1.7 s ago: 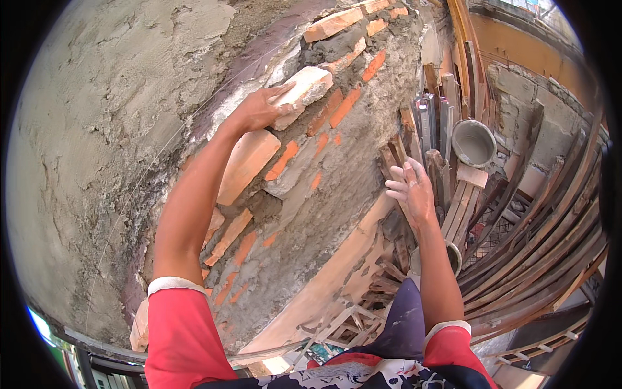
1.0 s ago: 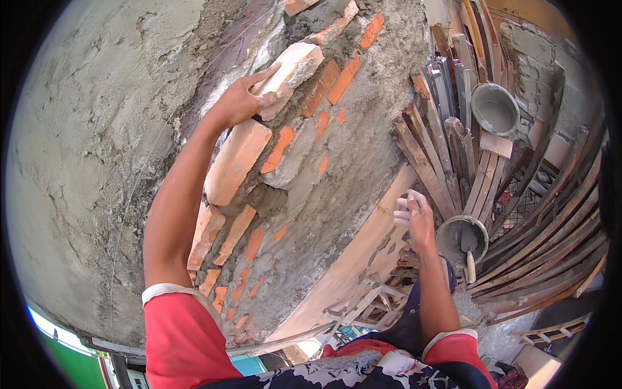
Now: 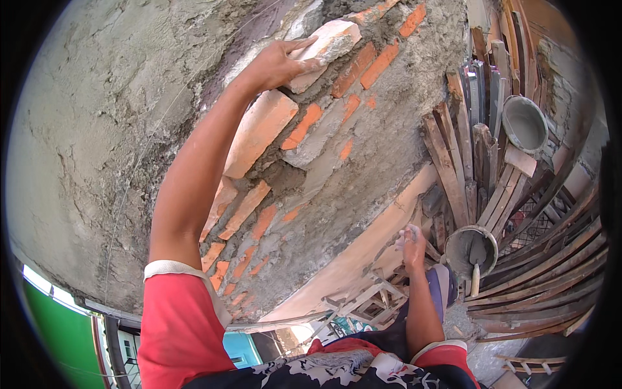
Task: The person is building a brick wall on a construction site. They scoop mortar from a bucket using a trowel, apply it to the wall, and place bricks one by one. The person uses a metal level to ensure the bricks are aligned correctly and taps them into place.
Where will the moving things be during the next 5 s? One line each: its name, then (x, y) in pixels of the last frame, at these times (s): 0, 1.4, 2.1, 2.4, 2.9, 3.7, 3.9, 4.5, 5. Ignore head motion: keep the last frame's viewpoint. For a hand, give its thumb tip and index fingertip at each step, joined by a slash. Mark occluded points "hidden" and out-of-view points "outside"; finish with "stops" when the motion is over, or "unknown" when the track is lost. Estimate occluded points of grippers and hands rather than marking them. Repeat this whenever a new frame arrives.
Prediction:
left hand: (322, 67)/(313, 43) (289, 129)/(283, 110) (273, 112)/(268, 88) (308, 71)/(304, 54) (319, 63)/(311, 46) (326, 61)/(317, 45) (314, 66)/(308, 48) (261, 132)/(259, 103) (273, 125)/(266, 97)
right hand: (407, 228)/(405, 226) (326, 65)/(324, 37) (292, 67)/(316, 41) (397, 66)/(409, 48) (463, 233)/(467, 223) (474, 266)/(483, 260) (467, 274)/(479, 272) (469, 277)/(479, 276) (480, 278)/(484, 279)

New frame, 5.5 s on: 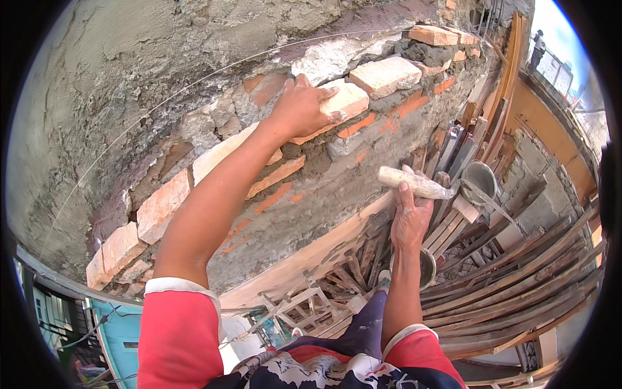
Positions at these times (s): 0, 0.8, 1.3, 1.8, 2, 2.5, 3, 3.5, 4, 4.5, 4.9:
steel trowel with pale wooden handle: (449, 193) (426, 132) (384, 138) (370, 153) (431, 123) (472, 162) (431, 286) (430, 240) (351, 261) (269, 320) (198, 344)
grey mortar bucket: (424, 268) (424, 268) (424, 268) (424, 268) (424, 268) (424, 268) (424, 268) (424, 268) (312, 281) (218, 346) (182, 353)
left hand: (341, 118)/(331, 92) (355, 95)/(359, 74) (368, 81)/(377, 74) (361, 72)/(362, 63) (363, 130)/(369, 109) (323, 258)/(328, 248) (271, 306)/(271, 299) (290, 318)/(289, 314) (278, 304)/(284, 303) (217, 368)/(203, 358) (191, 376)/(166, 363)
right hand: (406, 184)/(418, 172) (404, 165)/(419, 152) (357, 168)/(380, 155) (368, 177)/(363, 163) (429, 145)/(420, 131) (446, 197)/(459, 193) (425, 282)/(430, 285) (418, 245)/(428, 244) (336, 290)/(340, 284) (292, 333)/(286, 317) (222, 341)/(204, 330)

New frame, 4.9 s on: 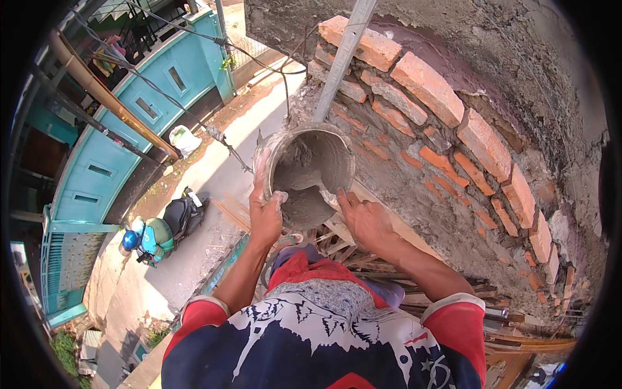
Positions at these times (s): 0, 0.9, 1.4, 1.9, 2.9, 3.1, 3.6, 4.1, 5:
steel trowel with pale wooden handle: (319, 187) (328, 227) (374, 176) (406, 50) (309, 181) (328, 174) (327, 215) (460, 67) (422, 81)
grey mortar bucket: (305, 177) (299, 164) (294, 182) (279, 201) (295, 175) (290, 174) (299, 161) (269, 192) (244, 289)
left hand: (280, 199)/(271, 159) (302, 218)/(324, 186) (260, 200)/(251, 170) (249, 219)/(239, 192) (268, 194)/(261, 161) (278, 198)/(271, 158) (290, 205)/(295, 163) (242, 211)/(232, 192) (246, 303)/(236, 313)
right hand: (346, 216)/(346, 190) (329, 225)/(327, 222) (419, 197)/(388, 216) (419, 67)/(430, 66) (346, 215)/(345, 190) (348, 211)/(353, 188) (345, 224)/(332, 237) (460, 116)/(463, 111) (424, 145)/(435, 124)

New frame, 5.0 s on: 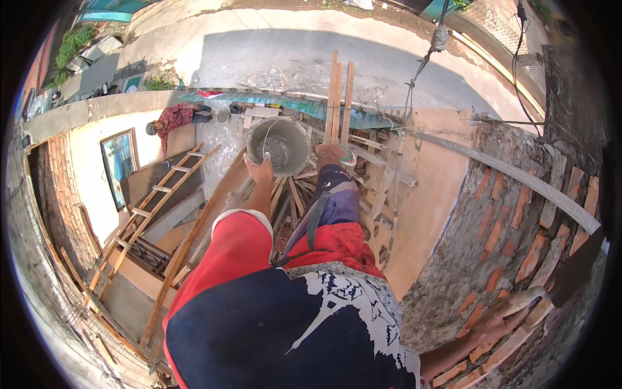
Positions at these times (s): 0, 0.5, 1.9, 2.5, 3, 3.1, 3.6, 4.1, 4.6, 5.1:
steel trowel with pale wooden handle: (559, 284) (537, 328) (391, 377) (367, 346) (319, 299) (312, 293) (319, 275) (406, 227) (398, 197) (395, 157)
grey mortar bucket: (279, 147) hidden hidden hidden hidden hidden (295, 234) (295, 234) hidden hidden
left hand: (265, 158)/(246, 153) (300, 171)/(291, 162) (551, 196)/(558, 185) (555, 194)/(557, 182) (561, 178)/(557, 156) (561, 178)/(557, 154) (562, 186)/(570, 161) (399, 223)/(390, 215) (385, 189)/(384, 186) (391, 148)/(391, 145)
right hand: (514, 301)/(527, 299) (494, 317)/(504, 322) (378, 351)/(379, 355) (352, 324)/(351, 327) (308, 283)/(304, 282) (302, 277)/(297, 278) (315, 257)/(312, 252) (384, 218)/(376, 220) (300, 208)/(298, 205) (270, 196)/(262, 195)

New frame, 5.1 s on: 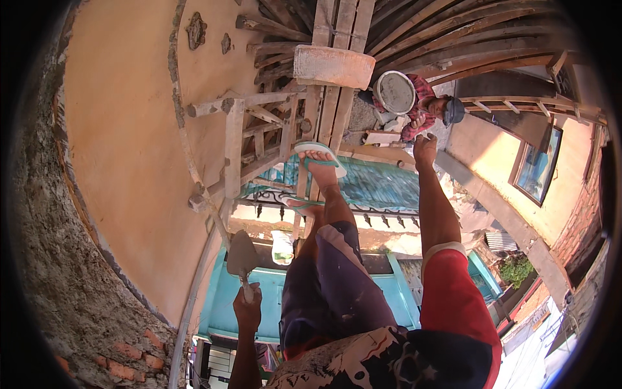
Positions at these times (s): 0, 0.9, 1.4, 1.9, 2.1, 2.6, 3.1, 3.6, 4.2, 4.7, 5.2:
steel trowel with pale wooden handle: (243, 265) (245, 260) (253, 271) (243, 261) (244, 271) (253, 270) (255, 266) (248, 243) (236, 258) (239, 270) (235, 211)
white-rimmed mortar bucket: (395, 92) (390, 107) (437, 183) outside outside outside (331, 13) (334, 28) (338, 30) (340, 31) (329, 31)
left hand: (257, 290)/(257, 288) (256, 289)/(253, 288) (268, 301)/(264, 300) (263, 293)/(262, 292) (267, 301)/(263, 301) (278, 302)/(275, 300) (279, 296)/(278, 293) (275, 278)/(273, 275) (263, 291)/(262, 288) (268, 302)/(267, 302) (262, 261)/(263, 253)
right hand: (418, 133)/(428, 134) (424, 112)/(422, 111) (484, 134)/(476, 120) outside outside outside outside (409, 19)/(415, 6) (401, 16)/(402, 9) (410, 22)/(412, 9) (381, 43)/(390, 19)

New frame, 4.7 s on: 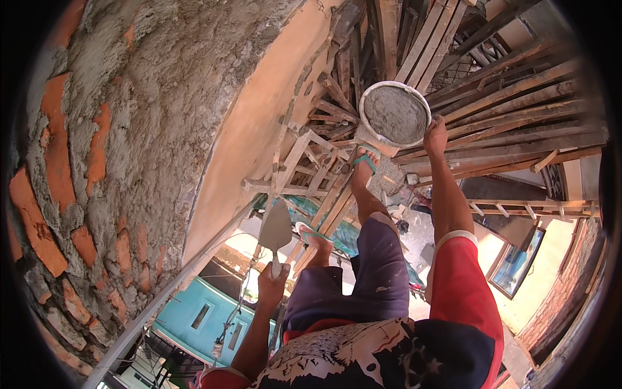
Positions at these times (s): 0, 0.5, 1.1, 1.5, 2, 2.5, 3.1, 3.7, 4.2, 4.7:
steel trowel with pale wooden handle: (276, 234) (309, 183) (401, 153) (412, 161) (395, 143) (422, 143) (209, 286) hidden hidden hidden
left hand: (288, 267)/(284, 269) (313, 220)/(311, 218) (398, 179)/(394, 173) (364, 117)/(349, 104) (360, 118)/(350, 109) (328, 142)/(312, 122) (164, 293)/(142, 283) (108, 384)/(97, 376) (104, 385)/(92, 374) outside/(87, 377)
right hand: (431, 120)/(435, 113) (414, 127)/(422, 116) (395, 185)/(390, 180) (406, 190)/(414, 189) (391, 150)/(388, 156) (429, 175)/(430, 175) (323, 356)/(329, 302) unknown

